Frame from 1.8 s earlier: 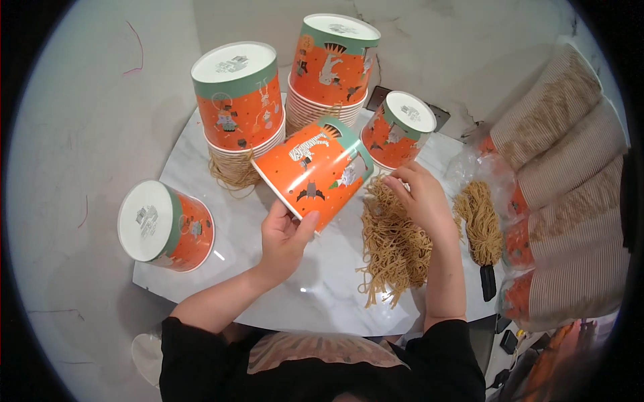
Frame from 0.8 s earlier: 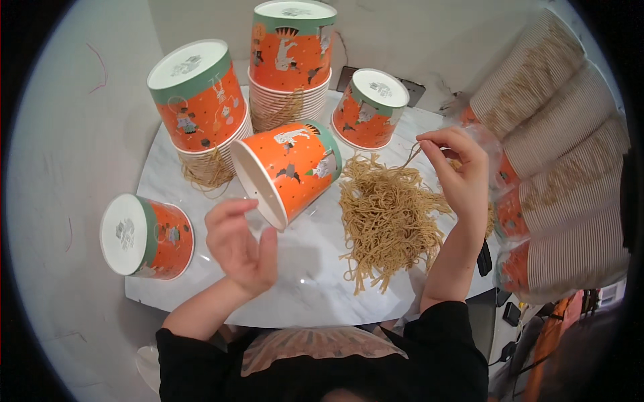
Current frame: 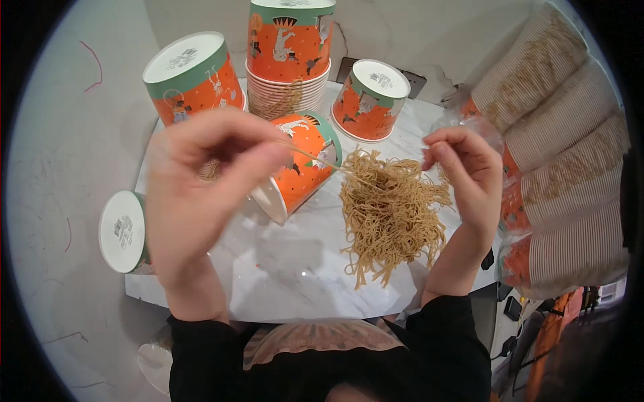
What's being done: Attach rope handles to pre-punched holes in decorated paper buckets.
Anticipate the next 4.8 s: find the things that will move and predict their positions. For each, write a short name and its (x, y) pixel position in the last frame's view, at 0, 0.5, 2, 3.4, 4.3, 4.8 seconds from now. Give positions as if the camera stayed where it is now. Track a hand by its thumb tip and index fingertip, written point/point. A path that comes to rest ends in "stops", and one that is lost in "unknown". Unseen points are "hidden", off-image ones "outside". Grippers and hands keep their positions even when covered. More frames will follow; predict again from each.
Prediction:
orange and green paper bucket: (299, 164) (299, 164) (299, 164) (299, 164) (272, 170) (272, 170)
tan rope piece: (332, 166) (351, 189) (340, 180) (357, 179) (296, 191) (296, 192)
left hand: (278, 149)/(277, 144) (311, 191)/(320, 176) (319, 183)/(312, 196) (247, 108)/(256, 118) (302, 221)/(280, 181) (297, 219)/(283, 185)
right hand: (435, 147)/(427, 139) (372, 210)/(358, 174) (352, 187)/(354, 175) (371, 183)/(371, 176) (309, 197)/(308, 186) (307, 203)/(305, 188)

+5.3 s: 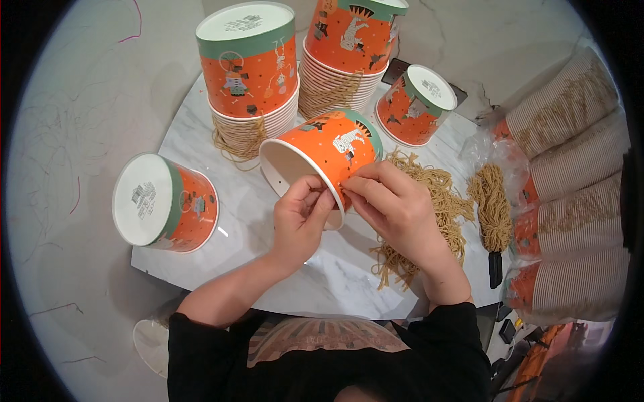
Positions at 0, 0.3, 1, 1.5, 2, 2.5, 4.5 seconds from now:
orange and green paper bucket: (322, 161) (318, 173) (336, 244) (321, 289) (351, 295) (354, 291) (361, 280)
tan rope piece: (341, 186) (340, 187) (372, 253) (365, 239) (359, 228) (348, 215) (338, 191)
left hand: (329, 193)/(334, 184) (308, 187)/(315, 184) (358, 260)/(356, 246) (375, 273)/(394, 216) (361, 233)/(369, 228) (343, 206)/(356, 216) (340, 201)/(341, 192)
right hand: (353, 202)/(354, 185) (356, 198)/(354, 185) (364, 269)/(364, 247) (379, 265)/(378, 259) (364, 234)/(357, 226) (360, 228)/(355, 218) (361, 204)/(363, 194)

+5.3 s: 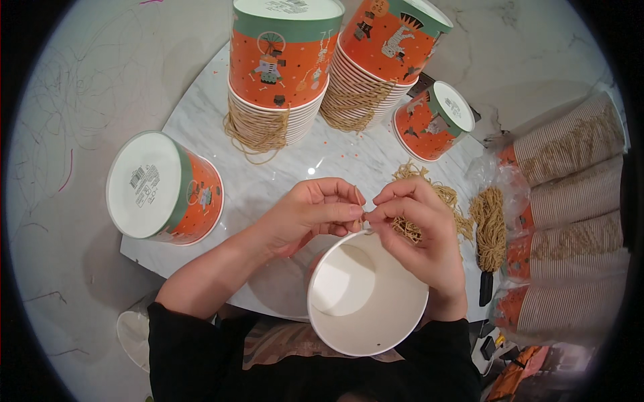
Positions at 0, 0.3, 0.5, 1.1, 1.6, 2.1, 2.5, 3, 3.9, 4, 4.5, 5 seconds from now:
tan rope piece: (363, 213) (362, 206) (364, 212) (358, 220) (372, 223) (364, 217) (366, 223) (365, 227) (361, 219) (359, 218) (362, 212) (370, 221)
left hand: (355, 209)/(361, 202) (358, 204)/(360, 197) (358, 210)/(356, 200) (352, 194)/(353, 180) (363, 219)/(367, 220) (359, 220)/(360, 215) (359, 221)/(362, 214) (362, 222)/(369, 215) (356, 214)/(358, 203) (354, 211)/(356, 198) (357, 207)/(359, 198) (362, 222)/(364, 212)
right hand: (382, 228)/(376, 220) (357, 245)/(372, 223) (366, 235)/(376, 219) (377, 230)/(379, 219) (377, 231)/(380, 219) (371, 236)/(375, 225) (369, 242)/(373, 225) (373, 241)/(371, 222) (369, 217)/(372, 208) (369, 220)/(368, 211) (371, 213)/(371, 203) (380, 213)/(378, 208)

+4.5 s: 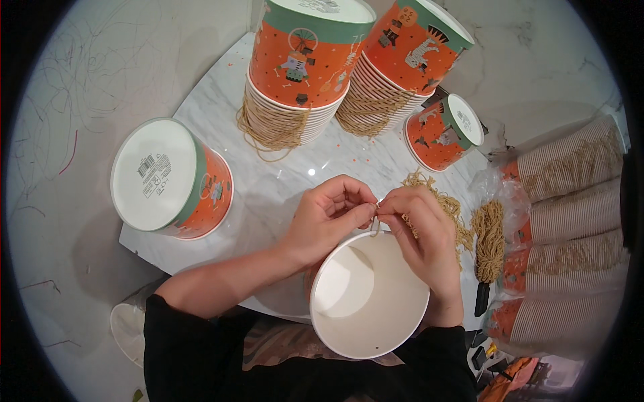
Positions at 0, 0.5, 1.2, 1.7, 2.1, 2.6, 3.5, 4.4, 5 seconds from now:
tan rope piece: (375, 218) (383, 227) (375, 235) (377, 225) (380, 218) (381, 218) (379, 230) (378, 224) (382, 222)
left hand: (370, 213)/(372, 203) (375, 227)/(377, 217) (364, 222)/(367, 214) (372, 216)/(372, 208) (374, 213)/(378, 205) (372, 216)/(374, 207) (370, 224)/(374, 213) (369, 224)/(372, 213) (364, 222)/(369, 218)
right hand: (385, 219)/(387, 209) (393, 220)/(392, 215) (375, 239)/(377, 227) (381, 234)/(382, 222) (388, 220)/(391, 211) (389, 216)/(389, 205) (388, 227)/(387, 218) (385, 233)/(388, 221) (388, 221)/(386, 220)

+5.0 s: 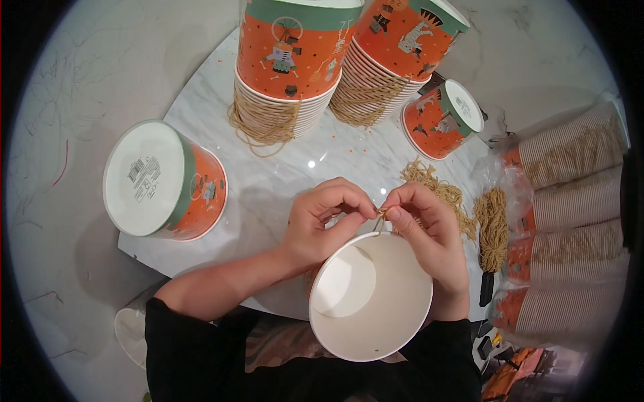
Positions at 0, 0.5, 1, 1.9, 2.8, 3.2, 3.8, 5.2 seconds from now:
tan rope piece: (380, 215) (376, 215) (371, 217) (385, 226) (375, 211) (376, 211) (368, 204) (350, 193)
left hand: (362, 216)/(367, 211) (368, 214)/(368, 210) (358, 214)/(354, 210) (369, 222)/(373, 219) (366, 207)/(378, 196) (360, 209)/(367, 200) (356, 191)/(361, 185) (330, 167)/(332, 161)
right hand: (387, 214)/(385, 212) (380, 228)/(391, 218) (388, 226)/(397, 223) (400, 233)/(409, 230) (383, 218)/(392, 217) (387, 214)/(394, 215) (378, 194)/(368, 203) (364, 223)/(361, 225)

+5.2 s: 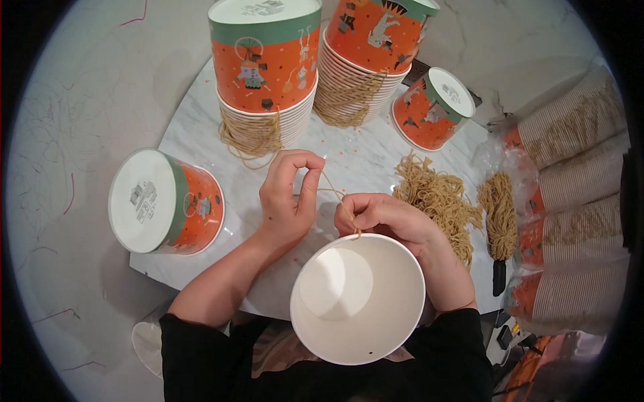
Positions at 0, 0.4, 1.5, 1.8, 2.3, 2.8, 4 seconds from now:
orange and green paper bucket: (357, 298) (343, 299) (336, 304) (342, 309) (337, 311) (347, 275) (363, 191)
tan rope piece: (338, 195) (337, 195) (341, 195) (350, 197) (419, 207) (466, 196) (416, 255)
left hand: (318, 172)/(318, 166) (314, 171)/(315, 165) (331, 184)/(334, 168) (329, 195)/(338, 186) (338, 243)/(360, 252) (326, 224)/(367, 201) (388, 262)/(386, 260)
right hand: (353, 223)/(352, 225) (352, 224)/(349, 228) (339, 225)/(338, 241) (338, 223)/(337, 235) (529, 146)/(528, 150) (557, 195)/(550, 208) (438, 256)/(425, 244)

